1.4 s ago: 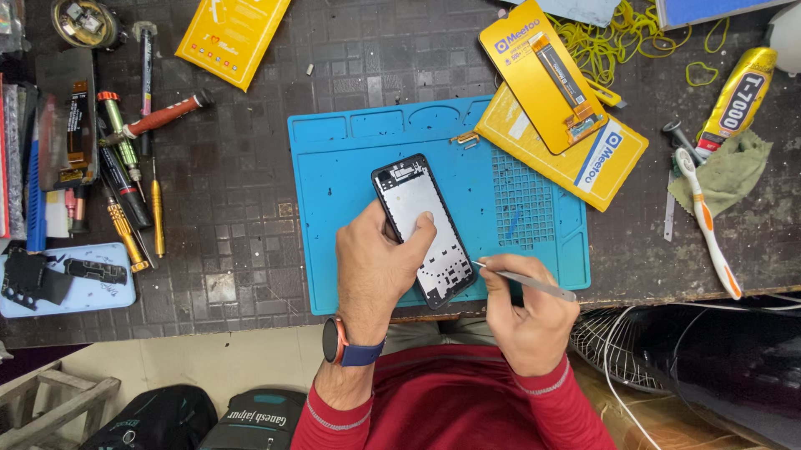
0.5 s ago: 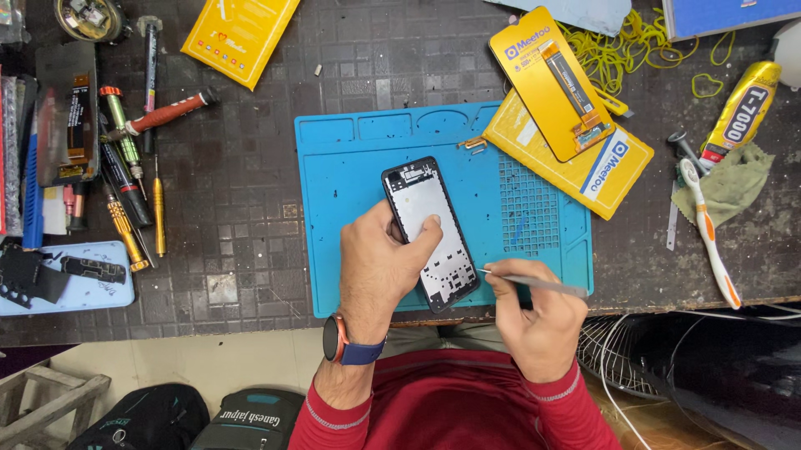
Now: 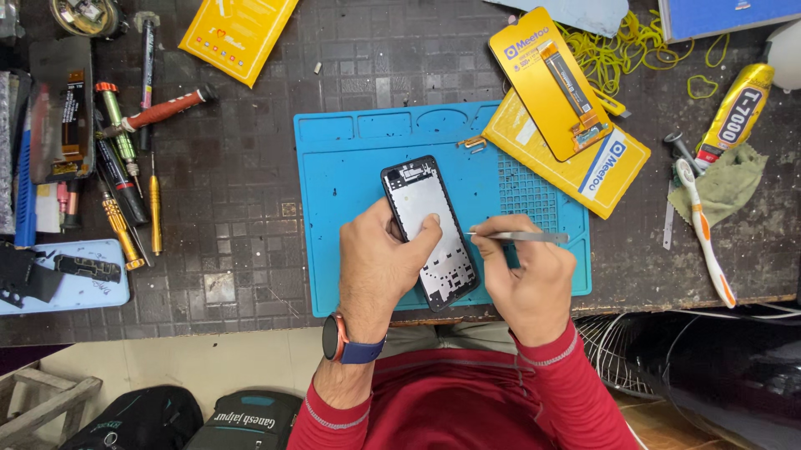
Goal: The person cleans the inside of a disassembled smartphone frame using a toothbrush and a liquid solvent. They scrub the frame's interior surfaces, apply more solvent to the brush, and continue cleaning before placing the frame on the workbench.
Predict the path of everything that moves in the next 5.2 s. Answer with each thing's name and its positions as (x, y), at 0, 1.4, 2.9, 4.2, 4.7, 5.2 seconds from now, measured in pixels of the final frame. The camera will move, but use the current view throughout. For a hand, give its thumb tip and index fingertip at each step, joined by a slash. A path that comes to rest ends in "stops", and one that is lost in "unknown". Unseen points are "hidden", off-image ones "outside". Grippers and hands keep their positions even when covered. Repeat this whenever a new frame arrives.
black smartphone frame with silver plate: (431, 233) (431, 236) (429, 254) (426, 274) (414, 273) (420, 280)
silver metal tweezers: (519, 236) (608, 159) (634, 185) stops
white and orange toothbrush: (703, 233) (703, 233) (512, 354) (539, 325) (526, 338) (531, 336)
left hand: (435, 218)/(421, 215) (432, 224)/(426, 217) (319, 281)/(433, 208) (323, 263)/(446, 208) (326, 261)/(433, 207) (337, 262)/(436, 217)
right hand: (478, 233)/(485, 226) (559, 207)/(579, 182) (497, 355)/(489, 321) (514, 327)/(507, 294) (510, 341)/(485, 296) (508, 336)/(484, 289)

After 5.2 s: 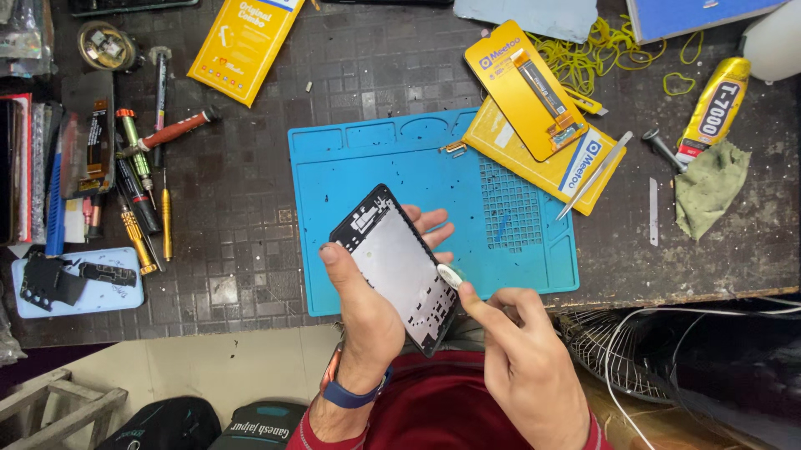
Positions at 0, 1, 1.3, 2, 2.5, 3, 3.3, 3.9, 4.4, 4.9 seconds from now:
black smartphone frame with silver plate: (397, 269) (385, 259) (394, 262) (406, 272) (425, 275) (394, 267) (363, 269) (377, 266) (373, 268) (383, 268)
white and orange toothbrush: (503, 318) (520, 329) (562, 341) (532, 325) (526, 306) (513, 312) (574, 353) (538, 331) (561, 333) (535, 325)
left hand: (317, 252)/(413, 213) (293, 230)/(398, 202) (299, 225)/(408, 200) (310, 240)/(425, 214) (335, 242)/(442, 217) (293, 247)/(409, 210) (236, 247)/(365, 206) (249, 253)/(391, 207) (243, 256)/(378, 206) (261, 237)/(391, 204)
right hand: (488, 323)/(460, 276) (519, 335)/(491, 299) (547, 338)/(536, 316) (516, 327)/(497, 295) (513, 319)/(493, 284) (506, 327)/(483, 294) (559, 348)/(559, 327) (522, 338)/(500, 311) (534, 327)/(552, 296) (494, 324)/(496, 323)

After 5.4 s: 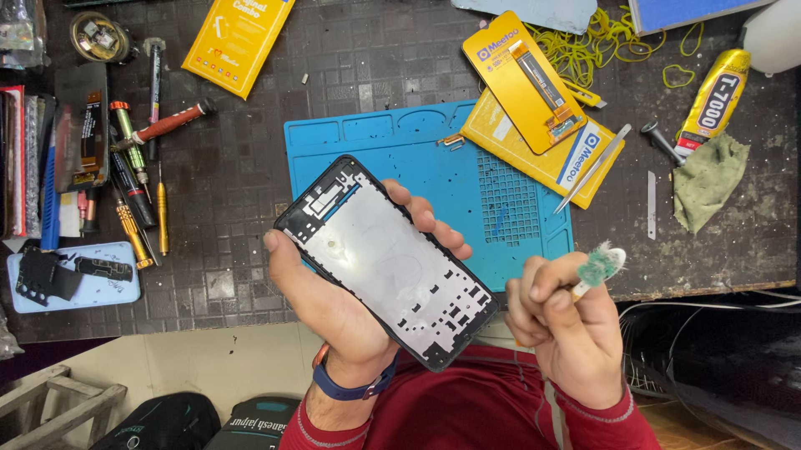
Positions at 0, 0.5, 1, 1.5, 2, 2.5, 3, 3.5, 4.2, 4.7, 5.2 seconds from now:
black smartphone frame with silver plate: (383, 262) (389, 264) (459, 323) (396, 261) (345, 264) (364, 286) (358, 274) (368, 268) (367, 229) (369, 231) (367, 240)
white and orange toothbrush: (571, 297) (560, 298) (563, 255) (513, 259) (476, 304) (487, 254) (476, 256) (477, 261) (530, 337) (485, 316) (515, 308)
left hand: (261, 228)/(393, 196) (270, 227)/(412, 197) (429, 221)/(522, 277) (467, 321)/(426, 175) (347, 301)/(398, 216) (374, 302)/(414, 240) (351, 294)/(406, 235) (368, 290)/(422, 223) (303, 250)/(415, 207) (320, 254)/(417, 211) (302, 266)/(409, 218)
right hand: (560, 299)/(540, 295) (513, 289)/(519, 278) (525, 254)/(513, 245) (504, 240)/(477, 237) (474, 320)/(488, 277) (489, 281)/(477, 231) (486, 296)/(473, 242) (492, 300)/(476, 251) (498, 323)/(506, 299) (451, 307)/(454, 302) (511, 316)/(499, 317)

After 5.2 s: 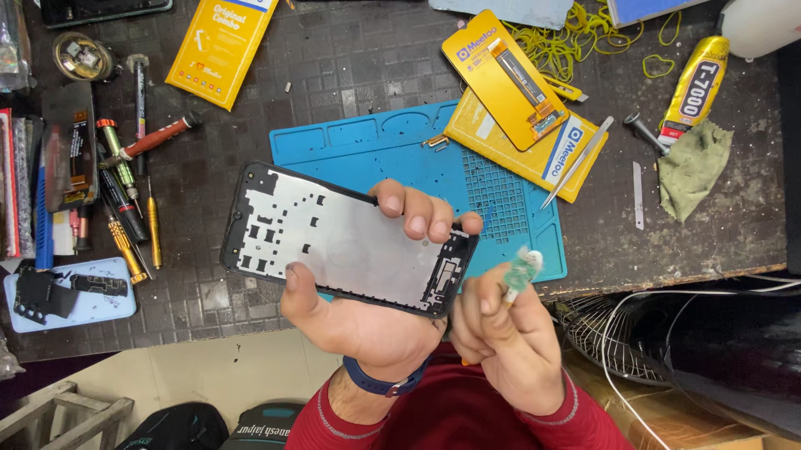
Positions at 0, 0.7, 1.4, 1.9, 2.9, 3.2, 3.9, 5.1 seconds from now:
black smartphone frame with silver plate: (349, 241) (334, 263) (329, 261) (330, 257) (334, 263) (354, 263) (373, 273) (434, 299)
white and orange toothbrush: (503, 304) (493, 347) (476, 335) (529, 352) (476, 344) (513, 319) (548, 313) (489, 214)
left hand: (284, 270)/(390, 219) (254, 342)/(398, 256) (226, 362)/(393, 269) (209, 345)/(388, 272) (357, 297)/(396, 240) (389, 291)/(426, 195) (388, 300)/(448, 229) (436, 304)/(477, 302)
right hand: (499, 312)/(489, 313) (486, 359)/(457, 331) (484, 345)/(449, 312) (515, 359)/(524, 331) (471, 342)/(454, 307) (510, 322)/(514, 290) (535, 317)/(554, 286) (468, 217)/(472, 195)

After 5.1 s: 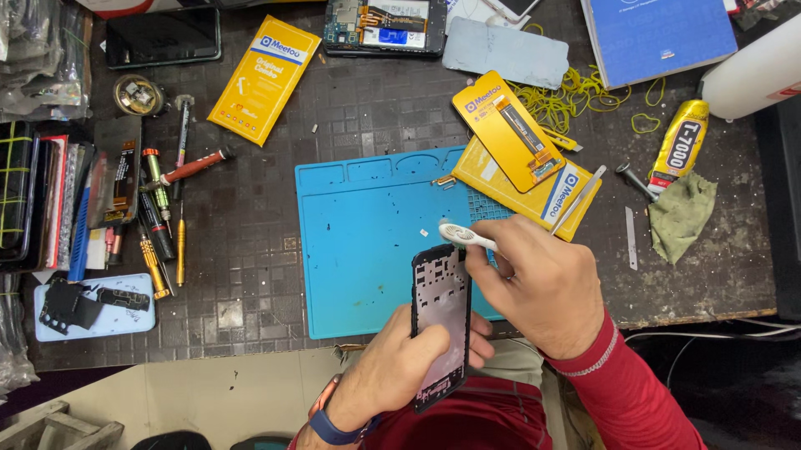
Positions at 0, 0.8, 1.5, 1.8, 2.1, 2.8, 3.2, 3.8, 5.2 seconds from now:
black smartphone frame with silver plate: (441, 325) (444, 317) (436, 318) (439, 321) (449, 321) (446, 311) (435, 308) (405, 307) (421, 293)
white and orange toothbrush: (493, 246) (500, 244) (581, 236) (586, 247) (528, 250) (507, 239) (551, 231) (616, 242) (661, 239)
green cleaning cloth: (681, 215) (681, 215) (681, 215) (681, 215) (681, 215) (681, 215) (681, 215) (681, 215) (462, 232)
left hand: (442, 329)/(481, 330) (449, 319)/(480, 329) (433, 323)/(482, 328) (434, 330)/(484, 333) (445, 330)/(485, 335) (447, 316)/(476, 322) (429, 313)/(473, 316) (402, 314)/(451, 316) (434, 286)/(440, 242)
right hand: (474, 248)/(478, 228) (478, 246)/(484, 231) (557, 241)/(544, 243) (559, 244)/(553, 248) (497, 248)/(504, 228) (487, 239)/(500, 222) (549, 239)/(539, 236) (603, 239)/(606, 236) (460, 249)/(461, 232)

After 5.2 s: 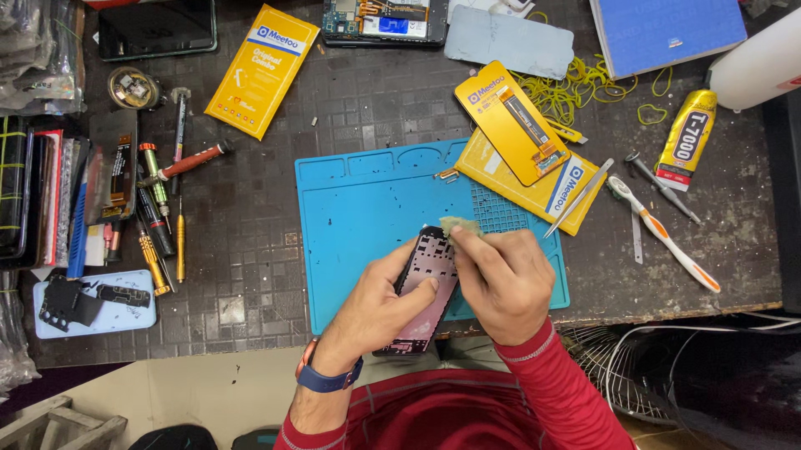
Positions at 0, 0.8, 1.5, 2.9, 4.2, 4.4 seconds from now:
black smartphone frame with silver plate: (421, 290) (426, 295) (433, 308) (450, 300) (431, 296) (433, 296)
green cleaning cloth: (461, 229) (484, 245) (525, 248) (587, 235) stops
left hand: (434, 283)/(439, 238) (438, 289)/(445, 239) (440, 298)/(452, 253) (454, 307)/(464, 237) (411, 282)/(460, 265) (419, 281)/(457, 246)
right hand: (459, 246)/(460, 229) (470, 244)/(476, 237) (514, 234)/(518, 222) (432, 390)/(474, 311) (449, 252)/(456, 237) (452, 252)/(456, 238)

